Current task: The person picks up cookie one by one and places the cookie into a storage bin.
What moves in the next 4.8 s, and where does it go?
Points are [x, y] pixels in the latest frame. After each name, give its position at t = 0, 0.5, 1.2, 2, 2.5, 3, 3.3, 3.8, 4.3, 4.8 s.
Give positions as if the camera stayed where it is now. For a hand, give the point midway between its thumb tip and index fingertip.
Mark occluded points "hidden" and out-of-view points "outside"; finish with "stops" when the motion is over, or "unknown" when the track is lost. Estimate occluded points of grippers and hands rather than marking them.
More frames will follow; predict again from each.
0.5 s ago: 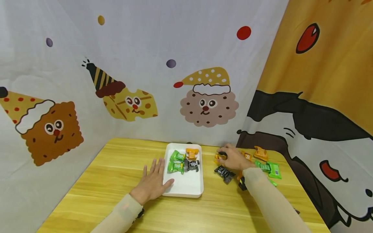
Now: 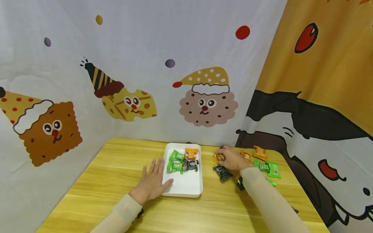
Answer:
orange wrapped cookie: [219, 158] [217, 158] [215, 156] [211, 155] [206, 156] [194, 160] [189, 165] [183, 175] [183, 177] [187, 178]
right hand: [217, 159] [216, 159] [213, 155] [210, 155] [203, 156] [192, 161] [187, 167] [183, 177] [183, 177] [186, 173]

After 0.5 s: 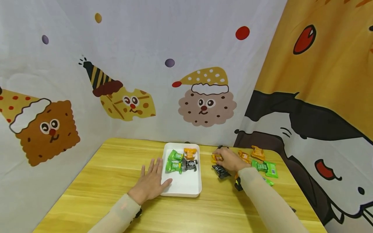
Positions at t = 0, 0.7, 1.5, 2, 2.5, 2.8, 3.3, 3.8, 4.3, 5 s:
orange wrapped cookie: [216, 158] [214, 155] [211, 155] [205, 156] [193, 159] [188, 164] [182, 174] [182, 177] [186, 178] [188, 177]
right hand: [215, 158] [212, 155] [209, 155] [202, 156] [191, 161] [186, 166] [182, 177] [182, 177] [185, 172] [204, 158]

